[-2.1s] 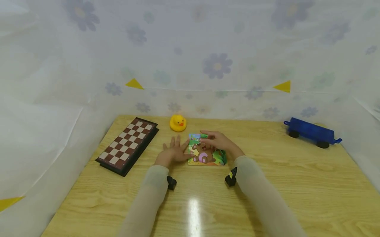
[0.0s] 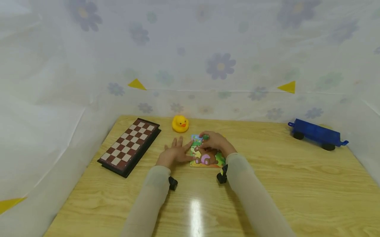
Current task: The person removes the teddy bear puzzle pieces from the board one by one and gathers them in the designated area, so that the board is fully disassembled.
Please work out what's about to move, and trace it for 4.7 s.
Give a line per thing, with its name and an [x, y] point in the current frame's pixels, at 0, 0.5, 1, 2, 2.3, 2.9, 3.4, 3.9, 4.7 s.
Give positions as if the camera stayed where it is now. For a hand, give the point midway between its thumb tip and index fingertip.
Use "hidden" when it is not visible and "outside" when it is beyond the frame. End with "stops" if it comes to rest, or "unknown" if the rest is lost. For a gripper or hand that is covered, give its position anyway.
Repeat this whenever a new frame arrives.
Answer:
blue and green corner puzzle piece: [197, 140] [197, 139] [197, 139] [196, 139] [196, 140] [197, 141] [200, 140] [220, 134] [236, 134]
right hand: [200, 142] [201, 141] [201, 138] [201, 136] [200, 137] [201, 137] [204, 135] [224, 129] [241, 130]

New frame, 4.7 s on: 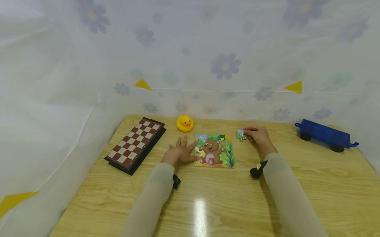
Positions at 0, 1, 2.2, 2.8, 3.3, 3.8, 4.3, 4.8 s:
right hand: [245, 130] [248, 128] [220, 137] [215, 140] stops

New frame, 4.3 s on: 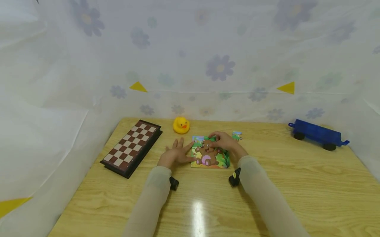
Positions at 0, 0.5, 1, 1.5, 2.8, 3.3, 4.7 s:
puzzle piece with brown bear ears: [209, 140] [210, 141] [210, 141] [209, 141] [209, 140] [217, 137] [250, 136]
right hand: [210, 141] [210, 141] [210, 141] [211, 141] [213, 137] [223, 132] [256, 132]

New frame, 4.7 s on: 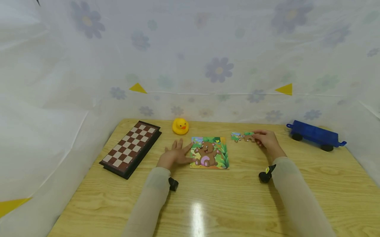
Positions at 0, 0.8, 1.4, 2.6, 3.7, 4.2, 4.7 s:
right hand: [255, 133] [257, 132] [249, 131] [222, 139] [220, 143] stops

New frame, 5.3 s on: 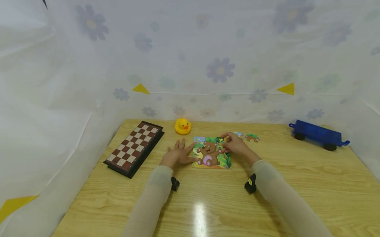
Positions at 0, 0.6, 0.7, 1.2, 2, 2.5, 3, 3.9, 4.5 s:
green and yellow corner puzzle piece: [220, 143] [222, 142] [223, 142] [230, 140] [264, 138] [266, 139] stops
right hand: [223, 141] [227, 138] [227, 138] [234, 136] [267, 133] [270, 135] [271, 134] [265, 129] [249, 132]

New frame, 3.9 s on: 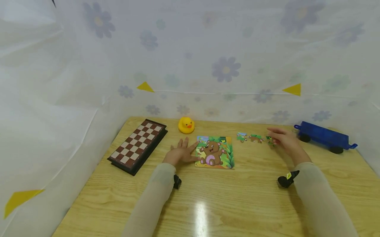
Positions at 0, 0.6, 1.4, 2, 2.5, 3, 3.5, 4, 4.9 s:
right hand: [269, 130] [253, 132] [221, 142] [211, 146] stops

